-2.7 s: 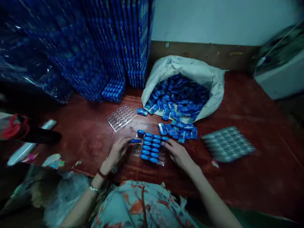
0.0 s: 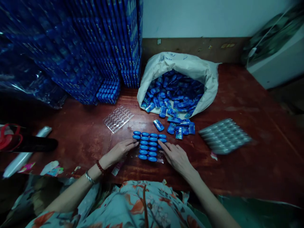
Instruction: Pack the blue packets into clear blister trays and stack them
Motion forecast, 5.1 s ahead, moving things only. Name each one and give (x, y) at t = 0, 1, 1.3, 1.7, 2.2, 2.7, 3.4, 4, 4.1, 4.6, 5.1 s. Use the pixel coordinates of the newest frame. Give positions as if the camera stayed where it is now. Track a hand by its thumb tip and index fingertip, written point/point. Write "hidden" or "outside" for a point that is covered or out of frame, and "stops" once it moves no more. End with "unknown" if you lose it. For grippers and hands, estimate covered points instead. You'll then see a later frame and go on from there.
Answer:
blue packet: (159, 125) (159, 119) (138, 121) (127, 149) (136, 146) stops
blue packet: (179, 133) (187, 138) (167, 151) (160, 151) stops
blue packet: hidden (176, 139) (176, 139) (176, 139) (176, 139) (176, 139) (188, 169) (127, 152) (131, 152) (133, 152) (134, 150)
blue packet: hidden hidden hidden hidden hidden (185, 130) (186, 146) (162, 157) (160, 157) stops
left hand: (134, 147)/(142, 144) (158, 121)/(159, 120) (133, 124)/(135, 119) (121, 152)/(127, 148) (136, 149)/(138, 151) (160, 160)/(167, 155) (184, 170)/(185, 168) (126, 154)/(126, 150) (128, 156)/(130, 151) (127, 156)/(134, 150) (127, 153)/(135, 147)
right hand: (163, 149)/(158, 141) (186, 139)/(189, 136) (170, 156)/(168, 151) (168, 154)/(160, 154) (165, 155)/(160, 149) (181, 130)/(182, 125) (190, 154)/(188, 145) (172, 163)/(163, 156) (171, 163)/(160, 156) (165, 159)/(158, 158) (183, 149)/(183, 141)

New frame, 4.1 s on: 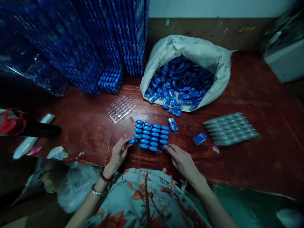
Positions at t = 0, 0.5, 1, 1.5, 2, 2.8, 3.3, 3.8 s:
blue packet: (173, 125) (173, 125) (173, 125) (183, 125) (178, 116) (122, 145) (130, 144) (136, 145)
blue packet: (199, 139) (199, 139) (199, 139) (185, 144) (175, 158) (168, 155) (164, 151) (159, 150)
left hand: (130, 144)/(132, 140) (129, 144)/(136, 139) (129, 142)/(137, 137) (178, 127)/(180, 130) (176, 117)/(181, 117) (120, 150)/(120, 143) (129, 147)/(128, 141) (128, 150)/(136, 144)
right hand: (172, 153)/(161, 146) (167, 149)/(159, 148) (185, 141)/(186, 132) (181, 141)/(186, 133) (179, 155)/(179, 149) (172, 159)/(172, 153) (167, 155)/(165, 149) (165, 153)/(160, 153)

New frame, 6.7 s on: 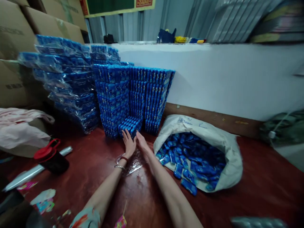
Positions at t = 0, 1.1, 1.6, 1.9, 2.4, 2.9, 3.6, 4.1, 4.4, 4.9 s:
clear blister tray: (133, 163) (160, 209) outside stops
blue packet: hidden hidden (163, 172) (161, 164) (144, 175) (144, 195) (149, 203) (151, 205) hidden hidden
blue packet: hidden hidden hidden (167, 170) (175, 173) outside (181, 220) (170, 226) (171, 226) (169, 206)
left hand: (135, 136)/(126, 129) outside/(173, 221) (158, 182)/(163, 177) (161, 174)/(166, 169) (145, 175)/(146, 169) (144, 195)/(144, 189) (149, 214)/(151, 199) (143, 204)/(147, 203) (152, 200)/(154, 201) (152, 200)/(154, 200)
right hand: (136, 133)/(134, 130) (172, 175)/(173, 163) (179, 187)/(175, 183) (167, 176)/(162, 171) (174, 174)/(172, 168) outside/(184, 223) outside/(174, 217) outside/(169, 215) outside/(169, 216) (170, 212)/(167, 202)

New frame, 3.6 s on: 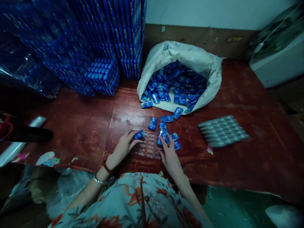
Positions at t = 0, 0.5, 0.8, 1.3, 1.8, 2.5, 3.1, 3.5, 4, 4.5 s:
blue packet: (139, 135) (142, 135) hidden hidden hidden (145, 133) stops
blue packet: (164, 136) (157, 141) (158, 141) (156, 131) (150, 131) (153, 133) stops
blue packet: (153, 124) (153, 124) (153, 124) (153, 124) (153, 124) (154, 120) (126, 138) (139, 138) (144, 136) (146, 137)
blue packet: hidden hidden (163, 127) (163, 127) (163, 127) (162, 125) (152, 141) (148, 139) (150, 138) (153, 138)
left hand: (140, 141)/(141, 132) (135, 136)/(139, 135) (142, 132)/(144, 132) (141, 132)/(144, 132) (140, 134)/(143, 131) (152, 124)/(154, 117) (126, 140)/(124, 134) (136, 142)/(143, 137) (139, 140)/(145, 137) (143, 141)/(147, 137)
right hand: (161, 149)/(160, 136) (158, 146)/(156, 136) (163, 144)/(157, 136) (157, 134)/(154, 129) (154, 133)/(151, 131) (161, 128)/(164, 122) (156, 144)/(152, 139) (154, 141)/(149, 138) (153, 142)/(150, 136) (167, 145)/(161, 135)

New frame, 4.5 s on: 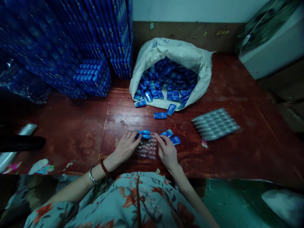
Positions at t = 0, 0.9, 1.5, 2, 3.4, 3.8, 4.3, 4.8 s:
blue packet: (167, 134) (150, 154) (138, 141) (135, 139) (139, 136) stops
blue packet: (175, 141) (170, 148) (145, 141) (145, 140) (147, 136) stops
blue packet: (160, 115) (160, 115) (160, 115) (160, 115) (152, 149) (146, 145) (143, 143) (146, 141)
blue packet: (140, 103) (140, 103) (140, 103) (140, 103) (132, 114) (128, 118) (131, 142) (139, 141)
left hand: (137, 140)/(141, 136) (144, 154)/(150, 147) (134, 146)/(139, 141) (131, 145)/(140, 138) (134, 119)/(132, 112) (130, 123)/(130, 116) (129, 145)/(131, 139) (134, 146)/(141, 142)
right hand: (161, 142)/(155, 133) (172, 150)/(173, 145) (150, 145)/(144, 143) (151, 141)/(148, 134) (156, 152)/(155, 148) (153, 148)/(147, 145) (148, 146)/(142, 141) (153, 144)/(143, 138)

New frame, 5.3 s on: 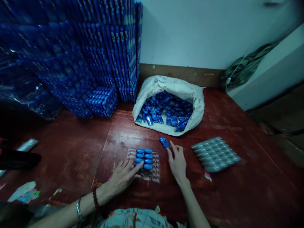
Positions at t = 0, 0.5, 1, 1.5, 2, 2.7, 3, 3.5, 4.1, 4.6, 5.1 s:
clear blister tray: (143, 165) (143, 165) (143, 165) (143, 165) (143, 165) (143, 165) (143, 165) (143, 165) (137, 165) stops
blue packet: (164, 142) (166, 149) (163, 175) (148, 174) (145, 170) (142, 173) stops
blue packet: hidden (147, 119) (136, 129) (131, 175) (137, 170) (133, 170) stops
blue packet: hidden hidden hidden hidden hidden hidden hidden hidden (129, 139) (126, 142) (121, 176)
blue packet: hidden hidden hidden hidden hidden hidden hidden hidden (153, 136) (163, 153) (139, 181)
handful of blue packets: hidden hidden hidden hidden hidden (157, 115) (156, 113) (155, 128) (144, 136) stops
left hand: (132, 172)/(141, 162) (153, 126)/(151, 117) (134, 130)/(137, 127) (127, 177)/(129, 171) (134, 178)/(140, 175) (150, 107)/(147, 102) (149, 105)/(149, 105) (151, 123)/(153, 122) (133, 141)/(132, 137) (125, 143)/(123, 142) (117, 180)/(119, 174)
right hand: (167, 150)/(169, 141) (166, 153)/(166, 148) (163, 178)/(162, 173) (158, 178)/(149, 170) (146, 174)/(144, 171) (170, 109)/(171, 108) (161, 105)/(160, 106) (156, 124)/(155, 125) (153, 138)/(151, 132) (165, 152)/(165, 148) (148, 186)/(142, 182)

